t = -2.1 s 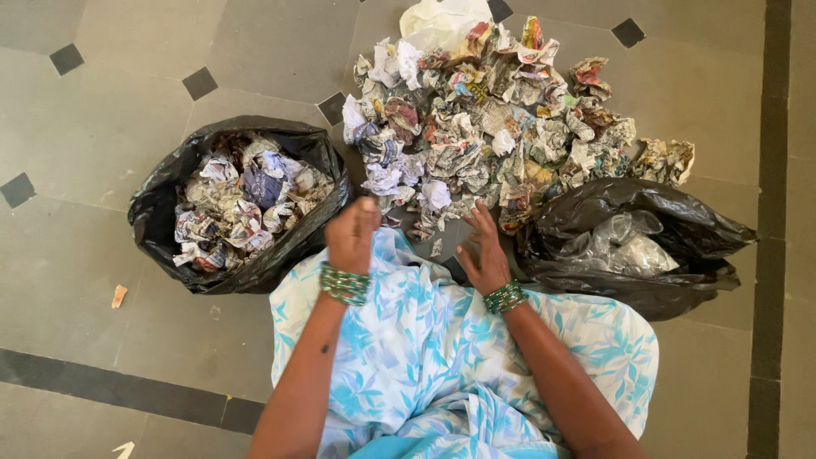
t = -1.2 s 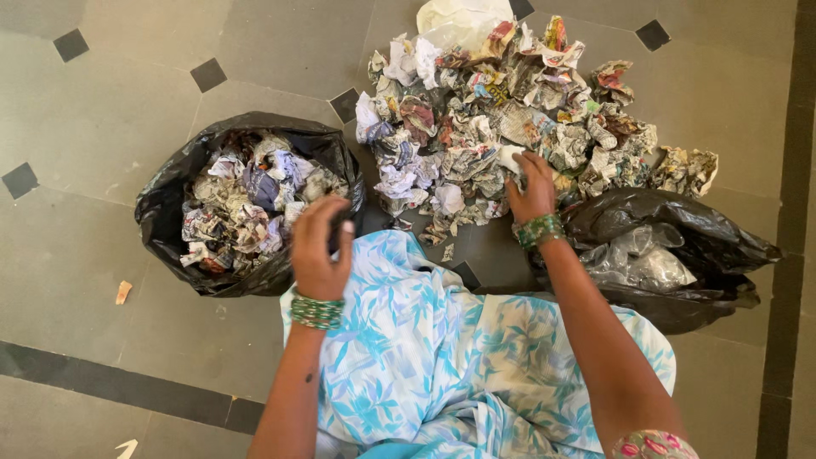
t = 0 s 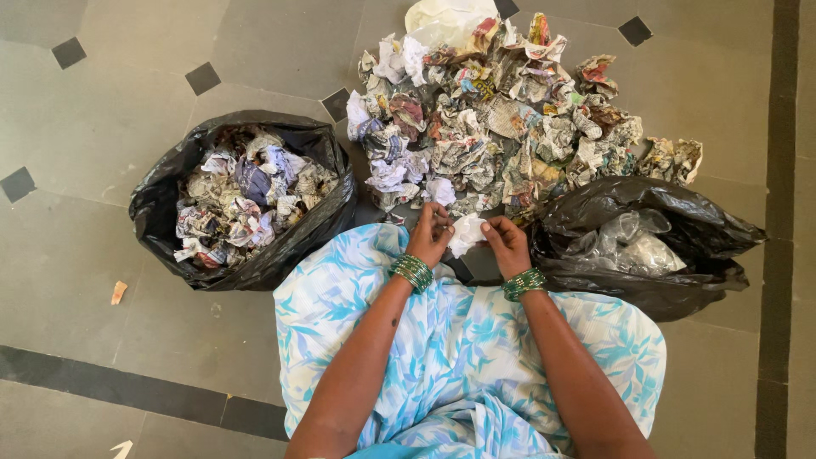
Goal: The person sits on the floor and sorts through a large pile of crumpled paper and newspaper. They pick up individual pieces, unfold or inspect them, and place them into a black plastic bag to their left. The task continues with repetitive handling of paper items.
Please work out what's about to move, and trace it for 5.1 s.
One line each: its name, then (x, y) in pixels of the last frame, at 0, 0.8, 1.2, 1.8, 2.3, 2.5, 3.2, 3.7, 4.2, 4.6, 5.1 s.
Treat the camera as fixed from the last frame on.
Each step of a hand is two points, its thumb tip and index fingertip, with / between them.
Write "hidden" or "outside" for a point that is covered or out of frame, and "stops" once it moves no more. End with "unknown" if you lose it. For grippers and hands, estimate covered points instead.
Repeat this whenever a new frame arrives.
small white paper scrap: (467, 233) (472, 249) (474, 241) (464, 231) (464, 219) (470, 215) (457, 229) (464, 237) (464, 237) (457, 236) (463, 232)
left hand: (454, 228)/(446, 216) (461, 236)/(448, 224) (474, 240)/(467, 223) (448, 219)/(451, 218) (440, 210)/(439, 211) (434, 208)/(439, 210) (453, 228)/(452, 220) (462, 235)/(467, 227) (461, 235)/(463, 223) (466, 243)/(460, 229) (463, 236)/(463, 230)
right hand: (486, 228)/(482, 230) (480, 230)/(481, 224) (482, 231)/(483, 219) (485, 228)/(481, 219) (468, 244)/(483, 203) (471, 241)/(491, 193) (456, 250)/(463, 208) (470, 244)/(464, 220) (467, 249)/(458, 223) (464, 250)/(466, 233) (465, 241)/(471, 226)

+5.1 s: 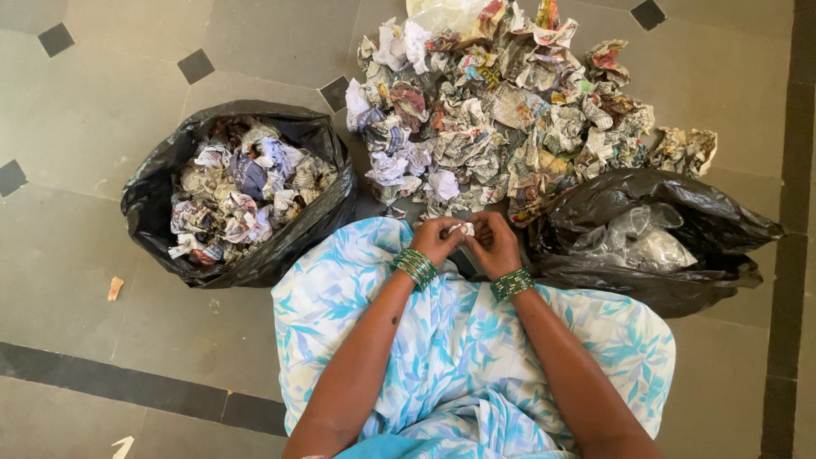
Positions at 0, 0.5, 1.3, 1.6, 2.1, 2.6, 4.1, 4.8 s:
small white paper scrap: (464, 229) (462, 233) (266, 185) hidden hidden hidden hidden hidden
long white paper strip: (442, 185) (442, 185) (442, 185) (442, 185) (442, 185) (443, 187) (469, 220) (490, 211)
left hand: (464, 232)/(464, 226) (468, 240)/(472, 222) (272, 188)/(261, 194) (275, 209)/(252, 214) (439, 233)/(431, 203) (439, 214)/(429, 198) (459, 225)/(454, 213) (442, 227)/(440, 206)
right hand: (467, 238)/(473, 222) (465, 246)/(471, 228) (462, 246)/(455, 221) (464, 246)/(456, 222) (462, 246)/(449, 221) (460, 213)/(452, 182) (482, 217)/(479, 211) (532, 197)/(539, 198)

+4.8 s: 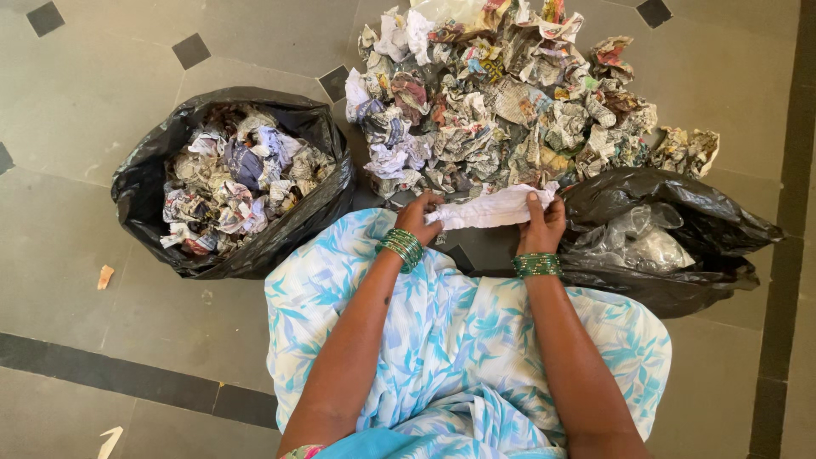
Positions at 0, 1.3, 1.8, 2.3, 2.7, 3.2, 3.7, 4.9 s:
long white paper strip: (491, 208) (489, 199) (479, 198) (463, 191) (464, 191) (465, 191) (465, 198) (480, 201)
left hand: (441, 223)/(440, 201) (455, 210)/(453, 192) (436, 187)/(435, 178) (413, 173)/(409, 169) (402, 172)/(401, 167) (398, 170)/(399, 165) (371, 161)/(379, 173) (470, 210)/(470, 199)
right hand: (533, 195)/(540, 196) (522, 197)/(527, 191) (514, 200)/(523, 193) (525, 197)/(536, 189) (533, 198)/(540, 194) (540, 198)/(547, 193) (548, 196)/(559, 202) (474, 218)/(491, 192)

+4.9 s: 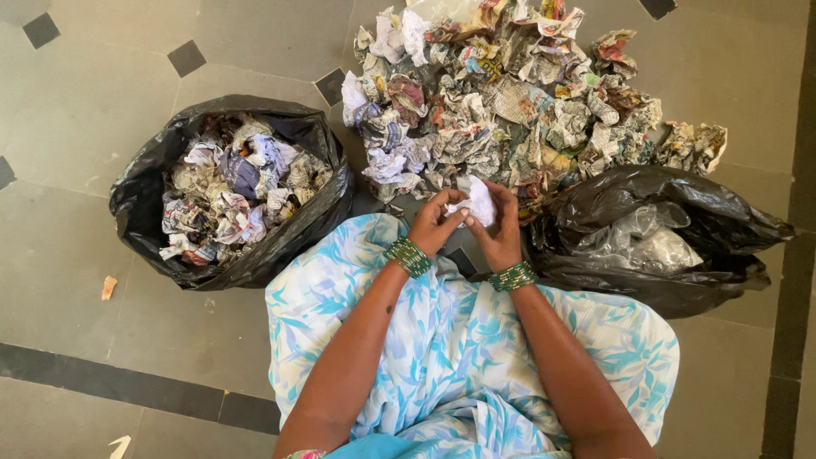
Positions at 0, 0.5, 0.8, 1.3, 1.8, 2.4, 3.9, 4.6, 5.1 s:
long white paper strip: (476, 201) (468, 213) (473, 214) (471, 214) (464, 218) (482, 221) hidden hidden hidden
pale lavender paper sheet: (384, 164) (384, 164) (384, 164) (384, 164) (384, 164) (384, 164) (385, 172) (451, 215) (474, 223)
left hand: (466, 211)/(467, 200) (470, 219)/(468, 198) (467, 223)/(462, 215) (458, 206)/(473, 219) (465, 213)/(469, 224) (466, 213)/(484, 234) (309, 223)/(296, 195) (463, 236)/(447, 193) (452, 215)/(445, 208)
right hand: (470, 219)/(487, 193) (470, 222)/(476, 205) (478, 216)/(487, 205) (479, 222)/(473, 200) (469, 229)/(460, 200) (477, 217)/(482, 217) (408, 219)/(391, 203) (474, 227)/(466, 220) (514, 211)/(514, 198)

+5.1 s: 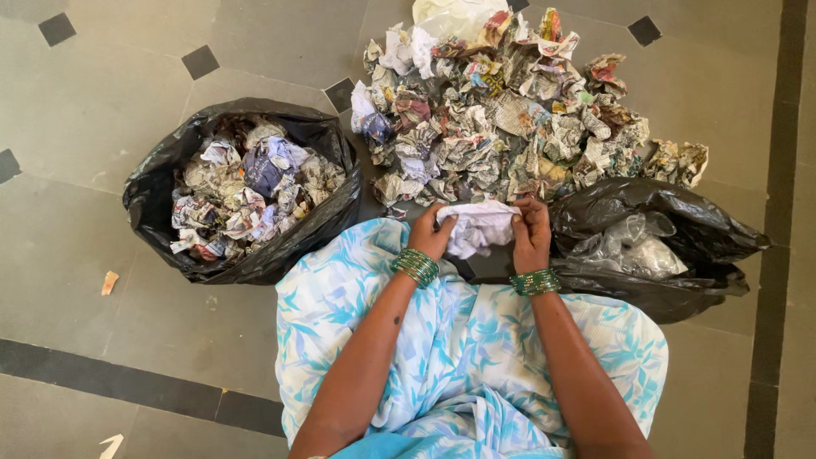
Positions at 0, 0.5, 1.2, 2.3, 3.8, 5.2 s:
pale lavender paper sheet: (477, 227) (477, 228) (480, 215) (473, 200) (552, 183) (509, 230)
left hand: (455, 220)/(447, 212) (447, 204)/(443, 195) (418, 187)/(426, 190) (429, 191)/(427, 195) (453, 234)/(449, 221) (482, 255)/(468, 212)
right hand: (515, 216)/(516, 204) (527, 205)/(539, 189) (505, 213)/(504, 211) (498, 228)/(496, 219) (583, 194)/(579, 187) (544, 196)/(540, 186)

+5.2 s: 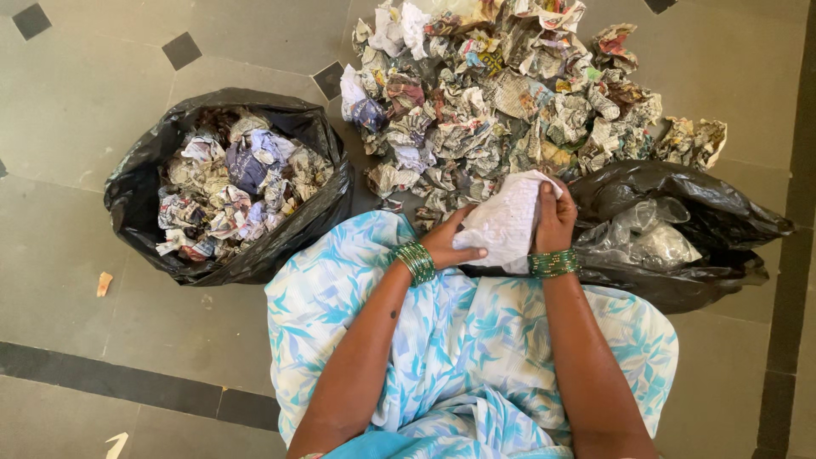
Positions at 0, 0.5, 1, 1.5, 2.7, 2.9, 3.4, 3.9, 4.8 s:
pale lavender paper sheet: (507, 222) (465, 214) (461, 208) (480, 209) (461, 216) (457, 219) (479, 225) (461, 231) hidden
left hand: (480, 249)/(466, 204) (430, 209)/(440, 169) (446, 198)/(455, 188) (477, 221)/(477, 187) (458, 216)/(467, 196) (456, 211)/(464, 186) (480, 231)/(478, 192) (461, 213)/(461, 178) (453, 196)/(472, 191)
right hand: (545, 186)/(541, 176) (480, 226)/(500, 173) (459, 239)/(462, 207) (479, 220)/(498, 180) (470, 226)/(470, 203) (453, 238)/(460, 204) (494, 223)/(481, 213) (462, 241)/(454, 203) (470, 225)/(463, 213)

